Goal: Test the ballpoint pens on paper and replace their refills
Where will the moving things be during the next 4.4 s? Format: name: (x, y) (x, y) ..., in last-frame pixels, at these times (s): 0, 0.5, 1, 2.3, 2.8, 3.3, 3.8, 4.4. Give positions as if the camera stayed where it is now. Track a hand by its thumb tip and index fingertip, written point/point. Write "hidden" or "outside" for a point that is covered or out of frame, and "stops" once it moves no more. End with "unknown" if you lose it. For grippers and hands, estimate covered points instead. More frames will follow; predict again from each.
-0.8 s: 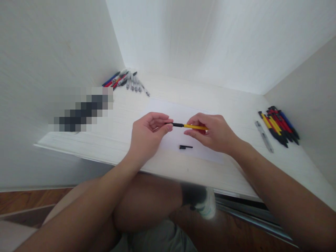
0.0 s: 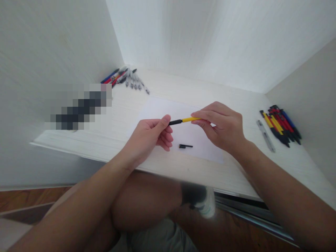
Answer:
yellow ballpoint pen with black grip: (185, 120) (186, 119) (185, 122) (185, 125) (183, 123) (184, 121) (176, 123) (156, 111)
black pen cap with clip: (185, 146) (185, 146) (185, 146) (185, 146) (185, 146) (185, 146) (185, 146) (188, 135)
left hand: (175, 114)/(172, 135) (175, 116)/(171, 130) (172, 119)/(164, 138) (172, 126)/(166, 132) (168, 122)/(161, 138) (170, 124)/(167, 131) (176, 118)/(174, 124) (160, 111)/(154, 113)
right hand: (194, 121)/(190, 119) (194, 120)/(191, 120) (193, 122)/(190, 121) (190, 127)/(192, 136) (189, 124)/(186, 128) (186, 126)/(184, 129) (180, 135)/(185, 137) (186, 136)/(183, 138)

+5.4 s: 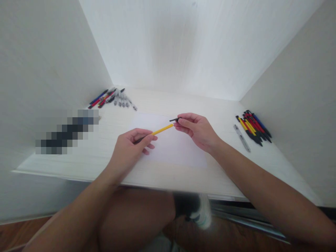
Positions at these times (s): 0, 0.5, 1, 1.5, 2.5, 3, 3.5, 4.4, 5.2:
yellow ballpoint pen with black grip: (154, 134) (155, 133) (159, 135) (160, 139) (163, 138) (164, 139) (167, 139) (169, 140) (208, 119)
black pen cap with clip: (176, 120) (173, 123) (172, 123) (170, 126) (175, 124) (175, 125) (177, 124) (179, 123) (201, 106)
left hand: (156, 136)/(153, 135) (155, 135)/(154, 134) (157, 139)/(158, 139) (161, 140)/(163, 146) (162, 142)/(165, 146) (164, 141)/(168, 149) (166, 141)/(171, 147) (170, 144)/(171, 152) (175, 163)/(176, 166)
right hand: (178, 120)/(179, 118) (175, 123)/(175, 119) (174, 123)/(174, 120) (172, 123)/(169, 122) (177, 116)/(171, 125) (176, 117)/(171, 128) (179, 115)/(170, 128) (174, 125)/(170, 131) (201, 106)/(196, 106)

